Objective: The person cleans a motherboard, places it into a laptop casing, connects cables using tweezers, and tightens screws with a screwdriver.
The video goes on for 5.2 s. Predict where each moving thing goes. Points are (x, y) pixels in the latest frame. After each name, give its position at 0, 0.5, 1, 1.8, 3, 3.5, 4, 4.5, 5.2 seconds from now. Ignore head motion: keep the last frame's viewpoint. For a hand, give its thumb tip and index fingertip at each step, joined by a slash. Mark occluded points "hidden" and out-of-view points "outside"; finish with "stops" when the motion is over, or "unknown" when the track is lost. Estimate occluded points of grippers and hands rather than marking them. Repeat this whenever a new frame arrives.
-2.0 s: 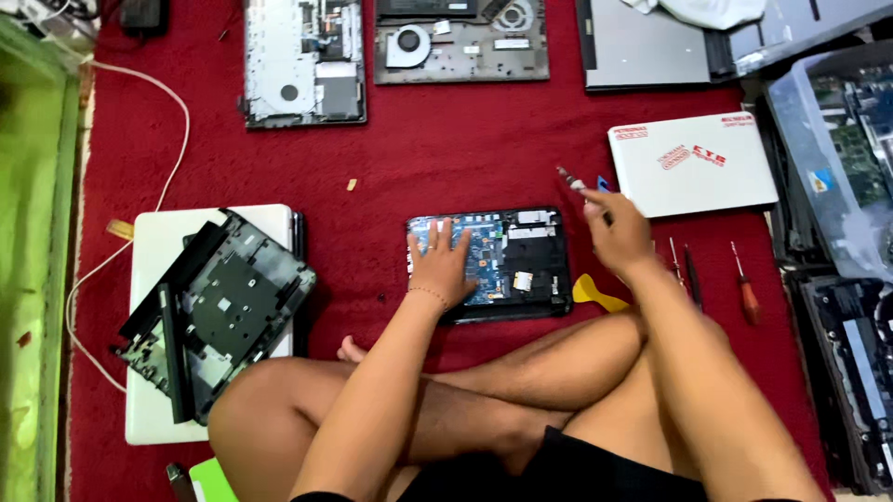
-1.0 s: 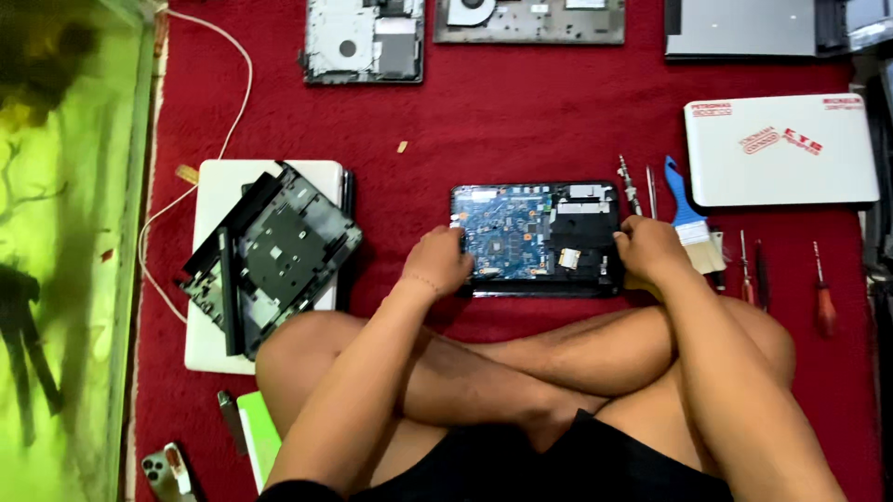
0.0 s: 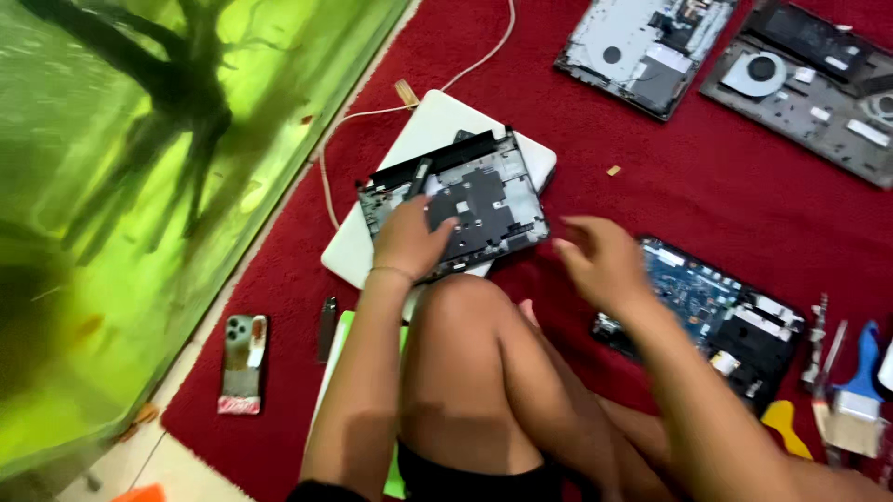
black and silver metal heat shield plate: (470, 212) (450, 206) (612, 187) (686, 288) (675, 287) (646, 294) stops
left hand: (453, 224)/(432, 202) (445, 224)/(421, 199) (600, 211)/(584, 152) (656, 274)/(669, 247) (632, 274)/(632, 267) (612, 283)/(615, 280) (618, 290)/(613, 291) (621, 297)/(609, 294) (612, 295)/(609, 291)
right hand: (557, 245)/(562, 224) (499, 218)/(504, 188) (673, 230)/(679, 204) (732, 320)/(745, 301) (726, 314)/(751, 302) (684, 314)/(704, 288) (678, 316)/(700, 292) stops

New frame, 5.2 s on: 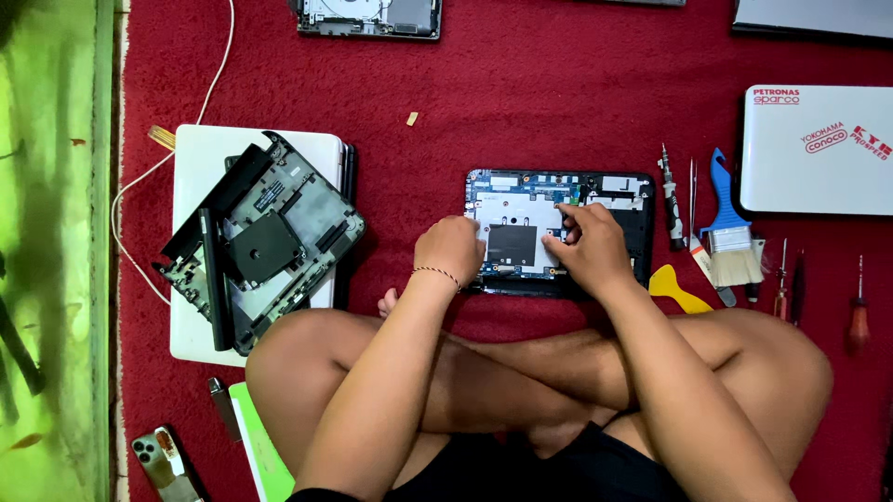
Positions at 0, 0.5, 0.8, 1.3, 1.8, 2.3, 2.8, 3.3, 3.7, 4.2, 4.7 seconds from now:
black and silver precision screwdriver: (671, 198) (671, 198) (671, 198) (671, 198) (671, 198) (671, 198) (660, 189) (716, 161) (689, 159) (606, 199) (605, 237)
left hand: (475, 244)/(476, 238) (476, 244)/(474, 242) (476, 245)/(476, 243) (477, 246)/(476, 244) (475, 245)/(476, 244) (469, 242)/(471, 241) (402, 214)/(406, 218) (428, 264)/(440, 257) (431, 261)/(442, 257) (483, 232)/(483, 237) (496, 222)/(497, 221)
right hand: (551, 238)/(562, 206) (550, 238)/(561, 205) (549, 238)/(561, 204) (551, 236)/(562, 203) (551, 238)/(561, 205) (575, 223)/(590, 190) (665, 202)/(664, 206) (705, 185)/(705, 186) (689, 186)/(692, 178) (629, 213)/(641, 200) (621, 234)/(641, 236)

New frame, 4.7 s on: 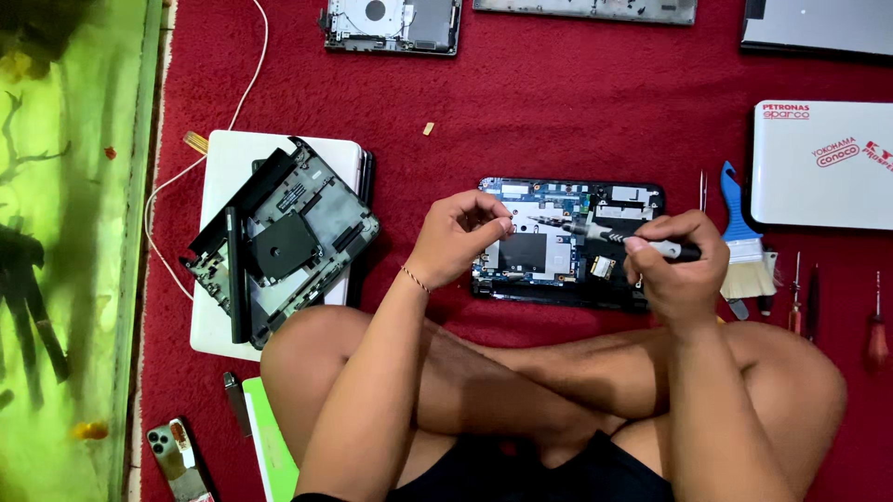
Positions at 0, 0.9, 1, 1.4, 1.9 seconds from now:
tiny screw: (511, 216) (518, 233) (518, 234) (518, 239) (518, 242)
left hand: (507, 221)/(509, 221) (512, 239)/(512, 229) (511, 242)/(512, 232) (512, 247)/(514, 240) (512, 249)/(513, 242)

